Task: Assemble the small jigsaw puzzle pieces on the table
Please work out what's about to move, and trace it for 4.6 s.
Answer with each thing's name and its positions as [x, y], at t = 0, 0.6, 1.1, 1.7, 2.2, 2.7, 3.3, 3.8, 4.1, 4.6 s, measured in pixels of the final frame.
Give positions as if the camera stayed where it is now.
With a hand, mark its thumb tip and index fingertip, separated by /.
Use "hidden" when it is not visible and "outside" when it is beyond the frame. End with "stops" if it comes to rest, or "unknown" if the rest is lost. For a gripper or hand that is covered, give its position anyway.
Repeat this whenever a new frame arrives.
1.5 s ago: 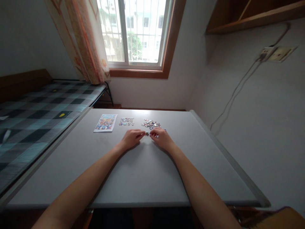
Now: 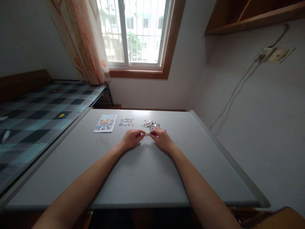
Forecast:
small jigsaw puzzle piece: [147, 134] [147, 134] [141, 128] [121, 127] stops
left hand: [144, 135]/[145, 134] [144, 135]/[145, 135] [138, 129]/[139, 129] [120, 127]/[120, 128] [119, 128]/[119, 128] [120, 128]/[120, 127] [120, 128]/[120, 127] [129, 127]/[130, 127] [140, 135]/[142, 133] [142, 136]/[143, 133]
right hand: [151, 134]/[150, 137] [151, 134]/[150, 137] [150, 134]/[150, 136] [151, 134]/[150, 137] [151, 134]/[150, 137] [151, 134]/[150, 137] [151, 134]/[150, 137] [162, 126]/[159, 126] [162, 129]/[160, 127] [153, 136]/[152, 131]

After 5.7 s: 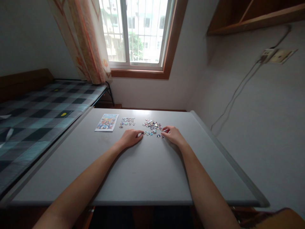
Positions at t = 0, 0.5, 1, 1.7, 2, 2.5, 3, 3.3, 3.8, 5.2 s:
small jigsaw puzzle piece: hidden [162, 132] [161, 132] [161, 131] [162, 132] [161, 132] [161, 131] [161, 131] [161, 131] [149, 133]
right hand: [162, 133]/[162, 131] [162, 132]/[161, 129] [162, 132]/[161, 132] [162, 132]/[162, 132] [163, 133]/[162, 132] [162, 133]/[162, 132] [162, 132]/[162, 132] [163, 133]/[162, 132] [162, 132]/[160, 130] [151, 132]/[148, 127]

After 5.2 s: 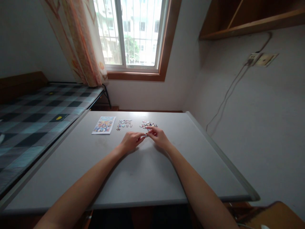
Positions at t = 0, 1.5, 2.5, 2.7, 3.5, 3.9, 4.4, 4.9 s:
right hand: [148, 133]/[145, 129] [147, 134]/[145, 134] stops

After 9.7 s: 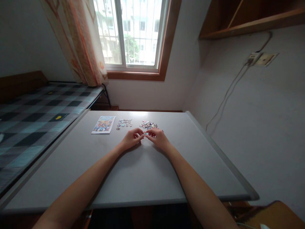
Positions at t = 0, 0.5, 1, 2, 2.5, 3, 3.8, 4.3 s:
small jigsaw puzzle piece: [145, 134] [145, 134] [145, 134] [145, 134] [145, 134] [136, 131] [124, 130] [123, 130]
left hand: [145, 136]/[143, 135] [145, 135]/[143, 135] [144, 135]/[143, 135] [145, 136]/[143, 135] [145, 138]/[146, 134] [137, 133]/[137, 131] [125, 132]/[124, 132] [123, 131]/[123, 132]

